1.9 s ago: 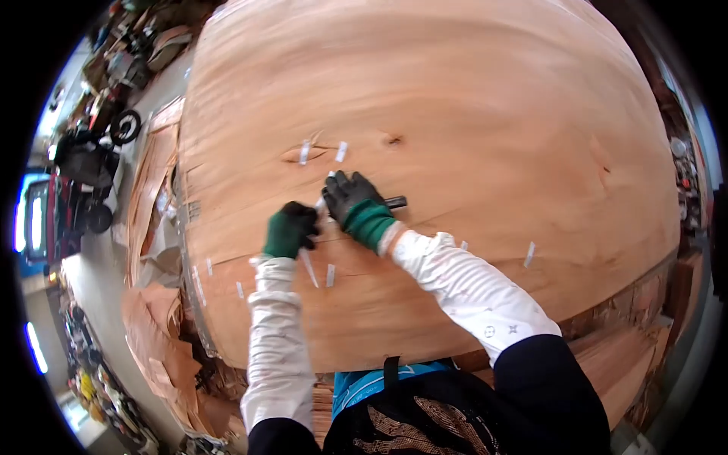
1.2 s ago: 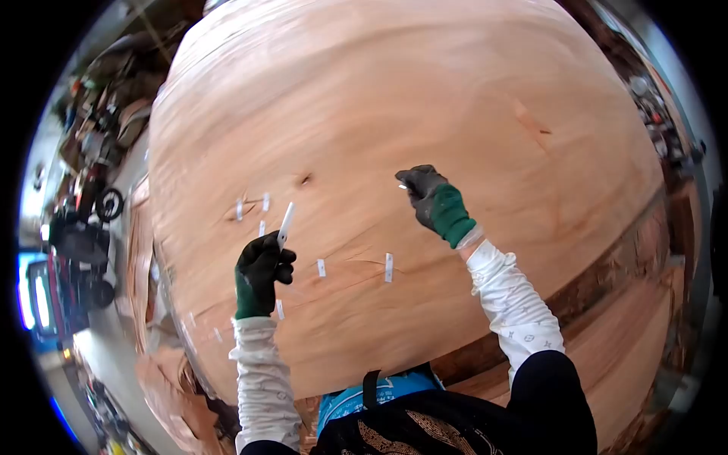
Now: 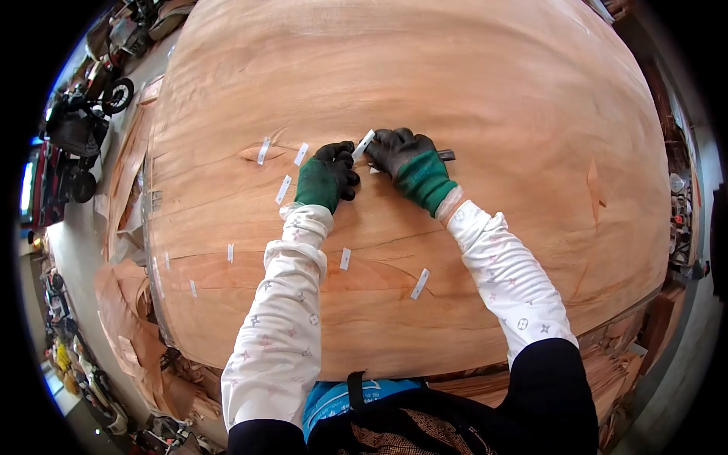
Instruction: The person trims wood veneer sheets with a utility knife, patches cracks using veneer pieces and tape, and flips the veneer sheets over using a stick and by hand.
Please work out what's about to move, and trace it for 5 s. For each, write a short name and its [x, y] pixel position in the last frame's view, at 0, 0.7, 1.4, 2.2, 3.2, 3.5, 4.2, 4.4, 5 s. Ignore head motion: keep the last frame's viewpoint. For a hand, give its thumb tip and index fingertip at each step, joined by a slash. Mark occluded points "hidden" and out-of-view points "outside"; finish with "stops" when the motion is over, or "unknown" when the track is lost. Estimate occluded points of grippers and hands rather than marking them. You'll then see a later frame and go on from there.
black utility knife: [428, 158] [421, 181] hidden hidden hidden hidden [133, 352] [174, 345] [153, 237]
white perforated tape strip: [361, 148] [361, 181] [330, 437] hidden [204, 399] stops
small rectangular veneer piece: [123, 341] [123, 341] [123, 341] [123, 341] [123, 341] [126, 351] [120, 342] [145, 374] [149, 258]
left hand: [349, 155]/[351, 148] [351, 169]/[347, 158] outside [109, 445]/[104, 441] [132, 363]/[138, 359] [133, 360]/[134, 361] [115, 357]/[110, 356] [132, 377]/[130, 379] [127, 290]/[122, 287]
right hand: [387, 160]/[371, 145] [366, 172]/[363, 154] [363, 176]/[350, 154] [181, 269]/[174, 250] [164, 350]/[162, 329] [143, 338]/[142, 323] [131, 353]/[129, 335] [177, 356]/[167, 333] [147, 237]/[147, 220]

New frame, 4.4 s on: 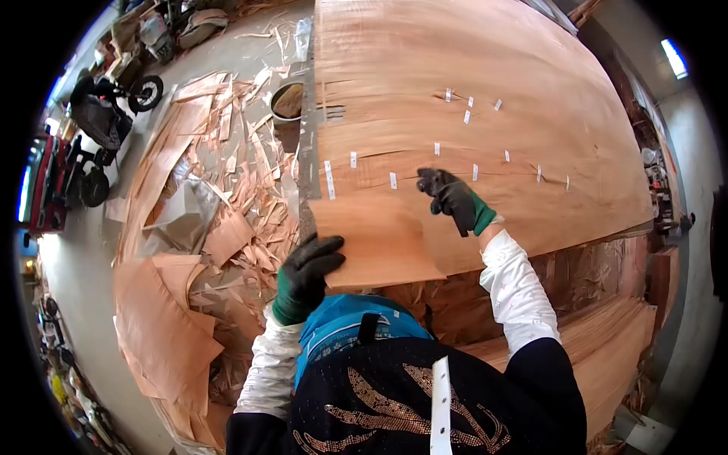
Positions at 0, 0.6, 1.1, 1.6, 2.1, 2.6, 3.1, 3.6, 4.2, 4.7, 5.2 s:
black utility knife: [438, 185] [406, 106] [387, 107] [385, 104] [358, 95] [367, 101] [358, 118] [381, 105] [390, 129] [413, 116] [385, 111]
white perforated tape strip: [440, 407] [440, 407] [440, 407] [440, 407] [440, 407] [440, 407] [440, 407] [440, 407] [440, 407] [440, 407] [344, 176]
small rectangular veneer piece: [375, 241] [358, 137] [356, 137] [357, 139] [351, 141] [356, 142] [347, 160] [353, 160] [356, 161] [495, 127] [495, 127]
left hand: [327, 266]/[339, 258] [313, 168]/[326, 152] [308, 147]/[320, 135] [324, 116]/[324, 101] [330, 119]/[325, 100] [333, 118]/[328, 99] [322, 115]/[328, 100] [322, 119]/[328, 101] [323, 119]/[328, 103] [324, 113]/[329, 101] [368, 89]/[368, 102]
right hand: [433, 203]/[420, 182] [395, 106]/[392, 96] [381, 103]/[380, 93] [375, 100]/[375, 89] [333, 98]/[326, 92] [338, 103]/[339, 101] [335, 123]/[329, 123] [357, 116]/[356, 119] [388, 129]/[383, 121] [393, 114]/[379, 108] [389, 110]/[381, 107]

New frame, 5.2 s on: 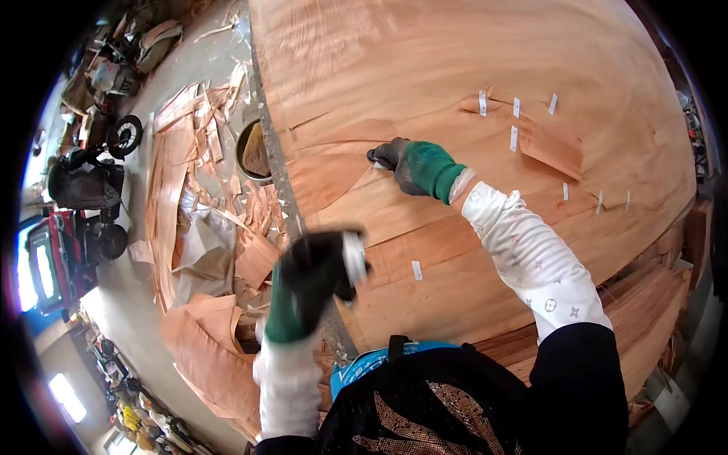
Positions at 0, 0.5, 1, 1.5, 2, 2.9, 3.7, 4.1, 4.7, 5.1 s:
black utility knife: [389, 166] [413, 141] [432, 182] [363, 159] [387, 212] [383, 131] [403, 144] [399, 162] [554, 160] [372, 140]
white perforated tape strip: [354, 257] [365, 179] [306, 162] [301, 181] [335, 219] [319, 120] [338, 152] hidden hidden hidden
small rectangular veneer piece: [552, 149] [552, 149] [552, 149] [552, 149] [552, 149] [552, 149] [552, 149] [552, 149] [509, 122] [307, 184]
tapered veneer patch: [332, 173] [327, 175] [327, 175] [320, 199] [331, 183] [331, 183] [331, 183] hidden hidden hidden
left hand: [342, 242]/[351, 237] [373, 173]/[358, 161] [290, 172]/[290, 177] [274, 186]/[276, 184] [313, 224]/[318, 227] [307, 121]/[310, 126] [308, 135]/[317, 135] [288, 193]/[292, 186] [248, 335]/[247, 328] [273, 322]/[280, 321]
right hand: [394, 166]/[381, 158] [402, 132]/[389, 115] [383, 181]/[373, 167] [311, 172]/[300, 161] [328, 225]/[318, 214] [336, 126]/[323, 111] [360, 139]/[339, 122] [340, 183]/[333, 175] [543, 165]/[541, 151] [349, 192]/[339, 187]

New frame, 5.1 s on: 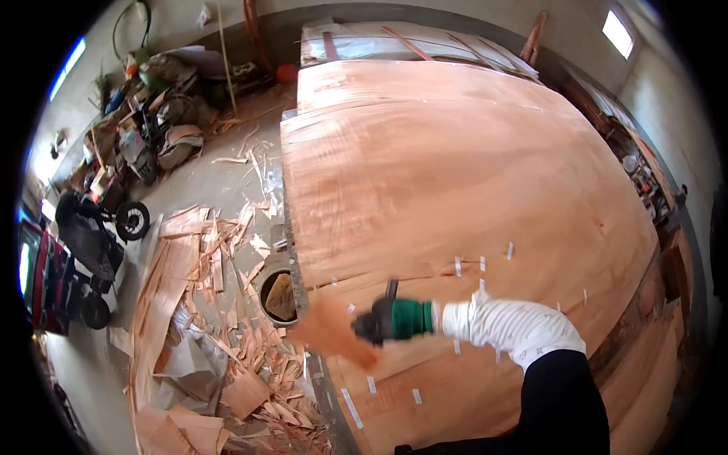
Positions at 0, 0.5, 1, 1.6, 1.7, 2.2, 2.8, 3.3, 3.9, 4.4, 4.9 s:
black utility knife: [389, 301] [388, 205] hidden hidden hidden hidden hidden hidden [272, 333] hidden hidden
small rectangular veneer piece: [332, 330] [437, 66] [358, 173] stops
long white tape strip: hidden hidden [303, 343] [303, 343] [303, 343] [303, 343] hidden hidden [279, 342] [284, 312] [345, 404]
left hand: [276, 444]/[282, 444] [294, 418]/[299, 424] outside outside outside [287, 373]/[278, 364] outside/[307, 450] [232, 380]/[240, 360] [238, 335]/[246, 342] [251, 313]/[256, 294] [269, 329]/[281, 312]
right hand: [373, 336]/[365, 333] [381, 209]/[372, 205] outside outside outside outside [269, 451]/[256, 431] [270, 401]/[275, 398] [257, 340]/[269, 325] [280, 307]/[288, 310] outside

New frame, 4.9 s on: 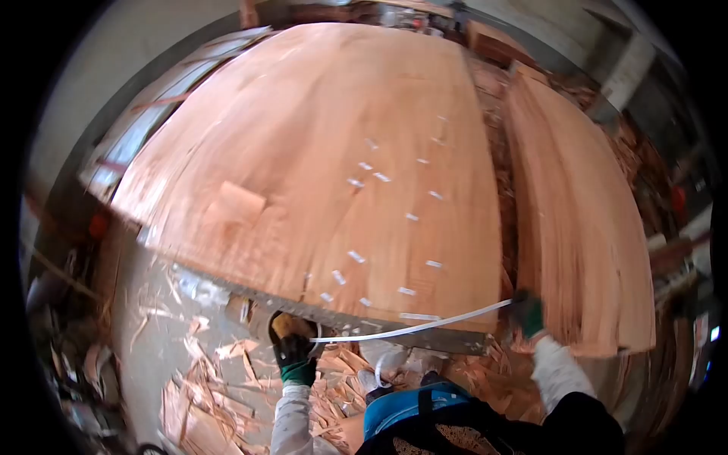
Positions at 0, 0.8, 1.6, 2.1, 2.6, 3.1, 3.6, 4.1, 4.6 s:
large wood veneer sheet: [358, 159] [358, 159] [358, 159] [358, 159] [358, 159] [358, 159] [358, 159] [358, 159] [232, 164]
small rectangular veneer piece: [237, 206] [237, 206] [237, 206] [237, 206] [237, 206] [237, 206] [237, 214] [151, 181] [154, 182]
long white tape strip: [412, 328] hidden hidden [270, 266] [259, 311] [95, 248] [240, 123] stops
long bamboo stick: hidden hidden hidden hidden [546, 209] [379, 211] [235, 176] [146, 210] [111, 270]
left hand: [315, 360]/[306, 340] [542, 333]/[536, 342] [201, 419]/[194, 430] [325, 337]/[329, 330] [169, 353]/[165, 340] [122, 178]/[120, 167] [216, 215]/[219, 199] [123, 161]/[111, 163] [156, 225]/[154, 221]
right hand: [509, 301]/[511, 302] [580, 315]/[579, 309] [611, 305]/[612, 304] [566, 342]/[563, 338] [506, 388]/[502, 390] [346, 372]/[349, 372] [221, 337]/[223, 329] [181, 324]/[184, 315] [170, 327]/[175, 323]

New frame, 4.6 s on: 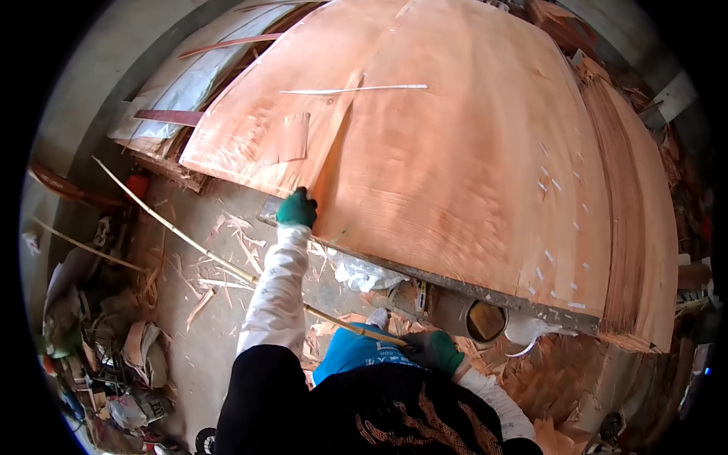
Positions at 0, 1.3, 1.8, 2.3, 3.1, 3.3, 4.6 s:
large wood veneer sheet: [466, 148] [514, 111] [517, 136] [602, 200] [678, 268] [685, 277] [666, 309]
long bamboo stick: [245, 276] [500, 274] [510, 307] [596, 316] hidden hidden [667, 355]
left hand: [315, 200]/[307, 194] [361, 94]/[383, 78] [390, 235]/[388, 241] [512, 273]/[507, 269] [649, 311]/[651, 300] [669, 316]/[665, 314] [647, 325]/[645, 324]
right hand: [403, 350]/[401, 341] [490, 381]/[491, 384] [488, 367]/[484, 352] [589, 336]/[579, 330] [667, 341]/[667, 336] [676, 352]/[676, 346] [665, 357]/[665, 355]

